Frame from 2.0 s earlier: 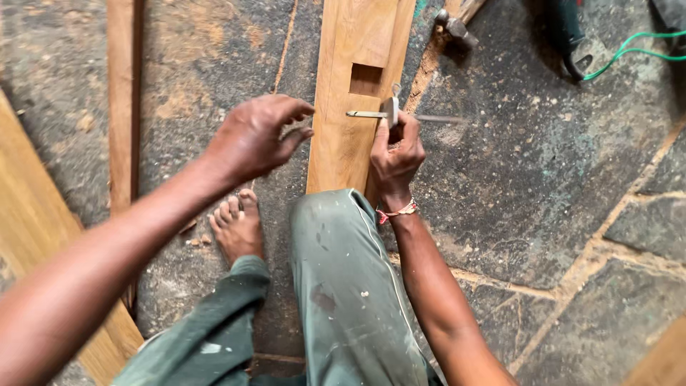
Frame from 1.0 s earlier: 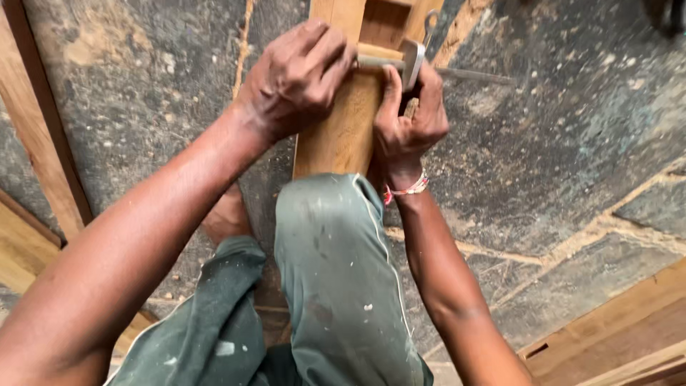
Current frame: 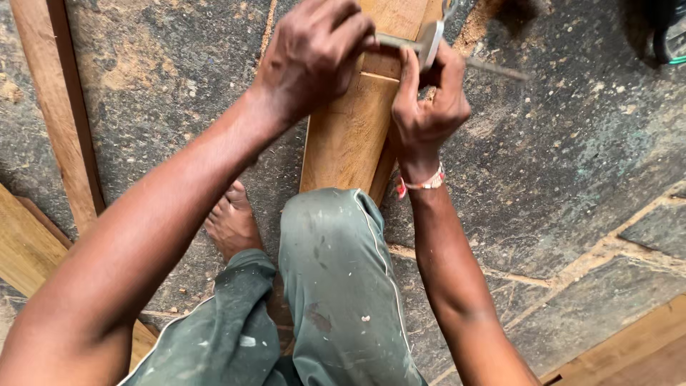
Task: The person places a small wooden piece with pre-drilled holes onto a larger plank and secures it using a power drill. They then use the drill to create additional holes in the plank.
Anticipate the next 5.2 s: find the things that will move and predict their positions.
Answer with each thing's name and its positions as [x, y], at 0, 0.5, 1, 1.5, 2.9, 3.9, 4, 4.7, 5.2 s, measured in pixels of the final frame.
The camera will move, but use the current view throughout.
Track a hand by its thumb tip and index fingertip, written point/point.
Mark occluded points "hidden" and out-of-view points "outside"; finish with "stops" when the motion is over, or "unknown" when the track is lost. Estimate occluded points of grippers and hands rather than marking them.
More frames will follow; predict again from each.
metal marking gauge: [431, 46] [496, 3] outside [584, 132] outside stops
right hand: [410, 50]/[429, 39] outside [418, 3]/outside [576, 104]/[598, 109] [509, 167]/[544, 162] outside outside unknown

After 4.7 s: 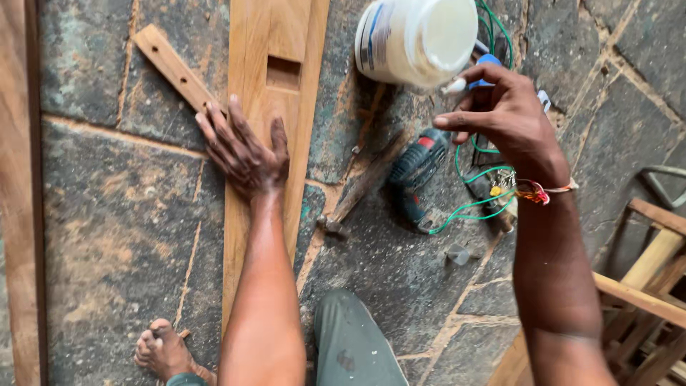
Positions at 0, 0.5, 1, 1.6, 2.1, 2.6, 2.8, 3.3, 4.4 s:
small wooden piece with holes: [177, 73] [182, 70] outside outside outside outside outside outside outside
left hand: [270, 115]/[224, 97] [188, 100]/[188, 87] outside outside outside outside outside outside outside
right hand: [444, 119]/[454, 86] [390, 300]/[396, 235] outside outside outside outside outside outside outside

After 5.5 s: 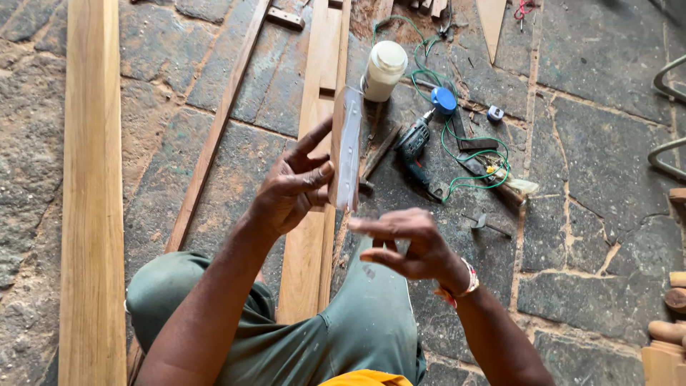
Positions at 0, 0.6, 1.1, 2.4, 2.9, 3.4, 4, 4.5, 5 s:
small wooden piece with holes: [345, 149] [346, 147] [343, 143] [286, 147] [273, 156] [269, 170] [269, 195] [293, 218] [298, 215]
left hand: [327, 171]/[334, 117] [326, 165]/[333, 122] [326, 164]/[334, 124] [296, 162]/[268, 135] [281, 167]/[249, 147] [282, 197]/[262, 176] [278, 212]/[264, 196] [296, 233]/[283, 213] [300, 231]/[288, 211]
right hand: [359, 253]/[354, 205] [371, 187]/[362, 160] [361, 217]/[355, 190] [371, 145]/[384, 119] [380, 111]/[397, 101] [370, 201]/[390, 182] [373, 216]/[391, 197] [379, 220]/[395, 204] [379, 220]/[395, 203]

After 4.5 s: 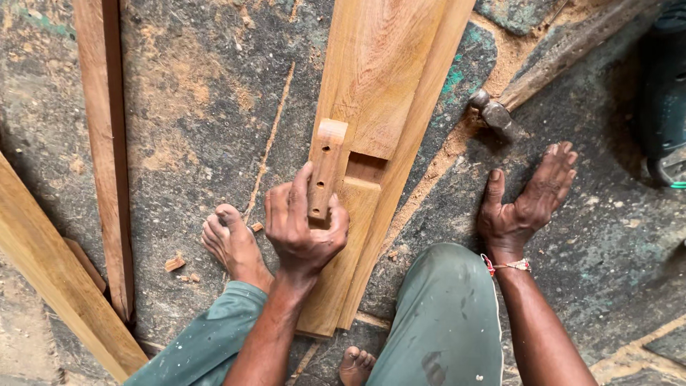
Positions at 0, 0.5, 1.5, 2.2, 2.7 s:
small wooden piece with holes: [325, 169] [337, 159] [337, 153] stops
left hand: [329, 199]/[304, 163] [337, 192]/[315, 155] [342, 173]/[317, 146] [342, 175]/[315, 147] [347, 174]/[302, 146]
right hand: [498, 170]/[553, 147] [499, 170]/[554, 147] [497, 168]/[550, 145] [496, 169]/[561, 149] [487, 158]/[556, 137]

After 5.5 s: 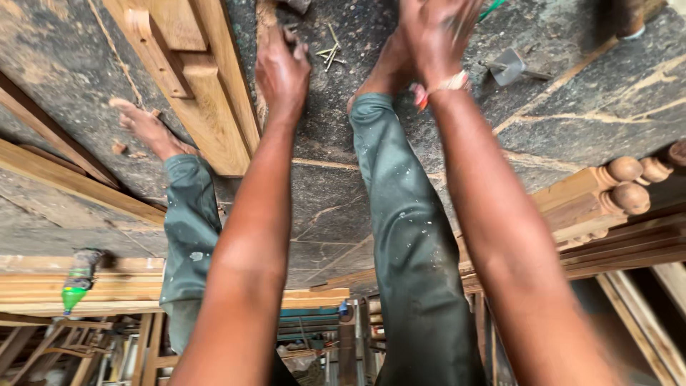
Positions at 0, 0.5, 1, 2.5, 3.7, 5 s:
teal corded power drill: hidden hidden [452, 82] [390, 109] [235, 195] [198, 191]
single brass screw: hidden hidden hidden [188, 61] [216, 64] [215, 59]
left hand: [297, 43]/[284, 32] [268, 3]/outside outside/[296, 1] [171, 49]/[181, 49] [199, 61]/[210, 57] [198, 55]/[205, 60]

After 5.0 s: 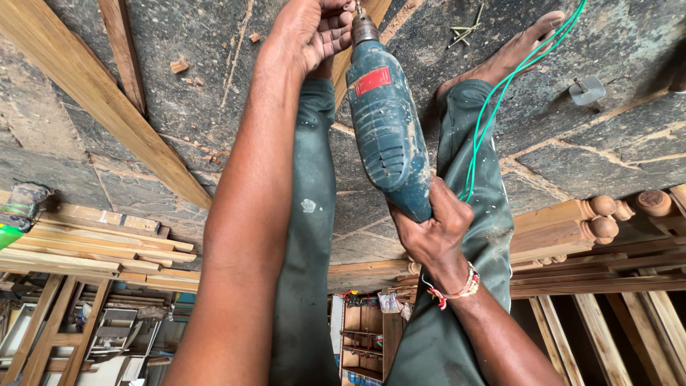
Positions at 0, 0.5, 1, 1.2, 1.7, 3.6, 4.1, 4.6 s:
teal corded power drill: [384, 118] [377, 124] [359, 106] [355, 101] [352, 98] [334, 77] [326, 64] [336, 66]
left hand: outside/[345, 3] outside/[348, 3] outside/[325, 5] outside/[317, 3] outside/[313, 5] unknown
right hand: [393, 194]/[404, 179] [393, 197]/[403, 178] [374, 184]/[386, 154] [368, 179]/[381, 147] [365, 179]/[378, 144] [341, 161]/[360, 127] [330, 154]/[354, 117] [339, 153]/[357, 125]

